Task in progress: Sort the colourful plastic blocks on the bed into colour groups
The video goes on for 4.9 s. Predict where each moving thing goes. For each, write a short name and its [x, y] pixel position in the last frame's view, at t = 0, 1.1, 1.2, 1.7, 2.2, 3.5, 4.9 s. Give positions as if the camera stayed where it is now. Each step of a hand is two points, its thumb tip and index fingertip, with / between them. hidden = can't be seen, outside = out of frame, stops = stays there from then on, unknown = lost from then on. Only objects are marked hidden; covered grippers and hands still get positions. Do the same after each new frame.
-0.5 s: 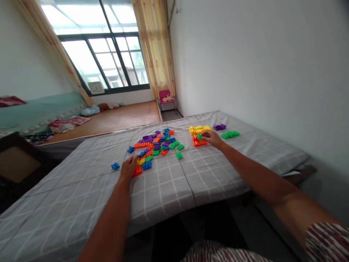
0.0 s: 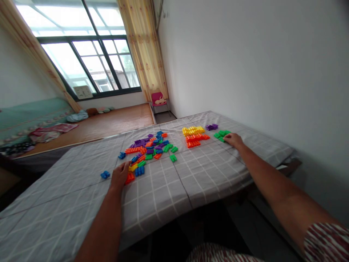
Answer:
green plastic block: [174, 149] [180, 146] [192, 136] [226, 137] hidden hidden hidden
green plastic block: [167, 147] [167, 147] [167, 147] [167, 147] [167, 147] [174, 149] [225, 134]
right hand: [223, 139]/[224, 139] [182, 148]/[181, 145] [193, 140]/[193, 136] [221, 139]/[223, 136] [213, 136]/[212, 133] [176, 152]/[172, 149] [224, 136]/[222, 131]

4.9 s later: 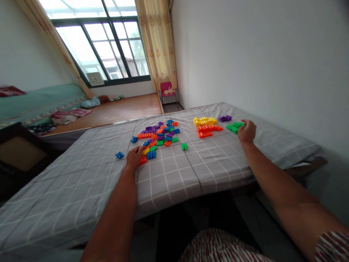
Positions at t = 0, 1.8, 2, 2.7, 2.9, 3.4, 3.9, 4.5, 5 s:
green plastic block: hidden hidden hidden hidden hidden [159, 142] [159, 142] [164, 140] [208, 133]
right hand: [239, 127]/[237, 122] [256, 129]/[254, 124] [251, 126]/[249, 121] [168, 131]/[168, 133] [165, 139]/[163, 137] [166, 137]/[163, 137] [168, 136]/[166, 137] [165, 141]/[163, 138] unknown

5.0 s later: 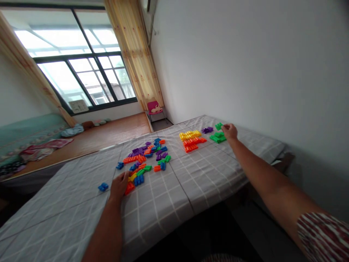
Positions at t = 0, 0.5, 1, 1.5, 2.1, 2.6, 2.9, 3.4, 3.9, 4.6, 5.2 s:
green plastic block: [194, 147] [228, 136] [226, 137] [226, 137] [226, 137] hidden hidden hidden hidden hidden hidden
green plastic block: [167, 158] [167, 158] [167, 158] [167, 158] [189, 142] [226, 135] [224, 136] hidden hidden hidden hidden
green plastic block: [148, 168] [148, 168] [148, 168] [148, 168] [148, 168] [148, 168] [148, 168] [148, 168] [149, 168] [215, 130] [223, 136]

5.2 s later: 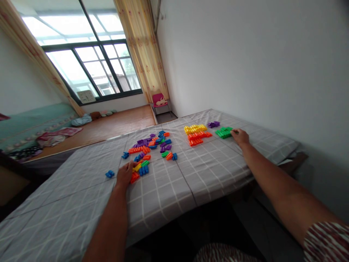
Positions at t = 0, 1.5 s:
right hand: [231, 132]/[232, 132] [223, 133]/[225, 130]

